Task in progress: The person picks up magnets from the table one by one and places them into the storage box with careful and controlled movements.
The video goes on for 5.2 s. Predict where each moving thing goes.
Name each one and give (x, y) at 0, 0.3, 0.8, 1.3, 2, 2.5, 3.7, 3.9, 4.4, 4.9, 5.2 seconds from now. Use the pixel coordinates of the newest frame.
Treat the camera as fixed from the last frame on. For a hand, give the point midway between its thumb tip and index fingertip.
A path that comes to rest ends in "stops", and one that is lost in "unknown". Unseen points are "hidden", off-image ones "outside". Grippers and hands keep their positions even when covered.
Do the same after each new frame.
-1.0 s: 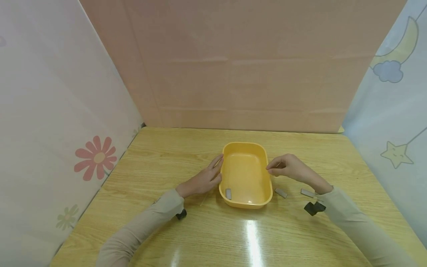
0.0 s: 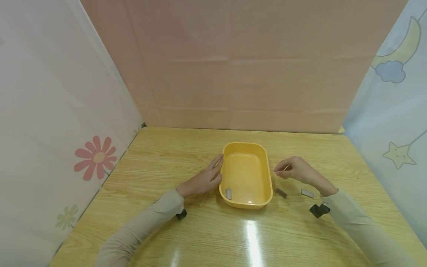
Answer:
right hand: (280, 174) (281, 177) (281, 181) (281, 184) (282, 190) stops

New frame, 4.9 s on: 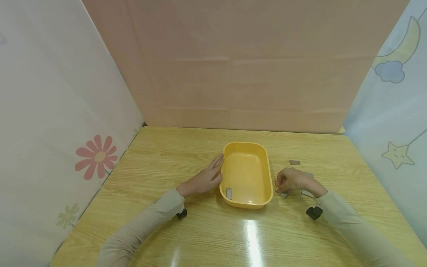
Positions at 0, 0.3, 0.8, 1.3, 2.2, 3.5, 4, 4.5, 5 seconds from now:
small gray rectangular magnet: (283, 193) (283, 193) (283, 193) (283, 193) (282, 191) (283, 186) (283, 184) (282, 181) (280, 179)
right hand: (283, 192) (283, 192) (282, 192) (282, 191) (283, 189) (284, 182) (284, 181) (284, 178) (283, 176)

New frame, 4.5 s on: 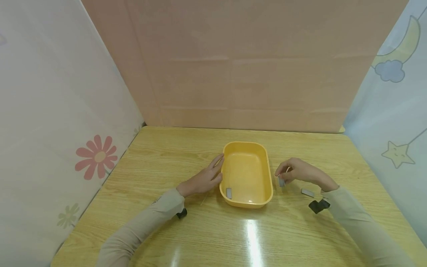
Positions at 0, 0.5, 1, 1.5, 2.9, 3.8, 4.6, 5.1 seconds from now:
small gray rectangular magnet: (282, 181) (280, 179) (279, 176) (278, 174) (269, 178) (263, 182) stops
right hand: (283, 178) (282, 175) (282, 173) (281, 172) (272, 176) (267, 180) stops

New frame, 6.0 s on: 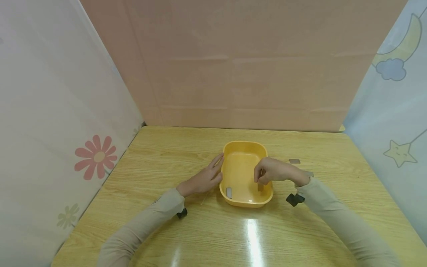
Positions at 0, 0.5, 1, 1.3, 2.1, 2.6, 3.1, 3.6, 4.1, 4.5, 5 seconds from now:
right hand: (264, 183) (263, 186) (262, 189) (262, 191) (262, 192) (263, 193) (264, 191) (265, 189) stops

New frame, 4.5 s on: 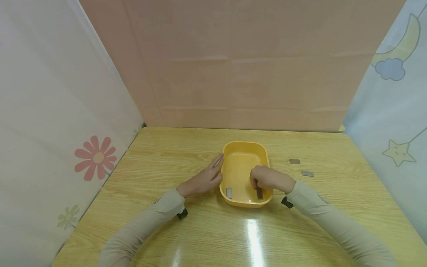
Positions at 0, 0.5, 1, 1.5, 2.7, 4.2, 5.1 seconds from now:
right hand: (263, 187) (263, 187) (261, 187) (262, 185) (263, 181) (267, 176) (273, 174)

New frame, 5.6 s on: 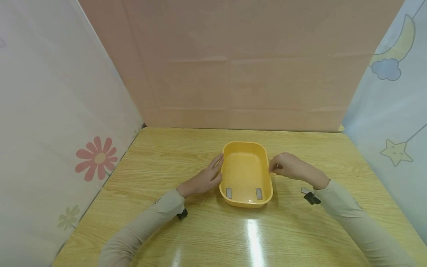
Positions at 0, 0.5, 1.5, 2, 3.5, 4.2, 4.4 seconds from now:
right hand: (277, 174) (281, 173) (292, 173) (298, 183) (308, 192) stops

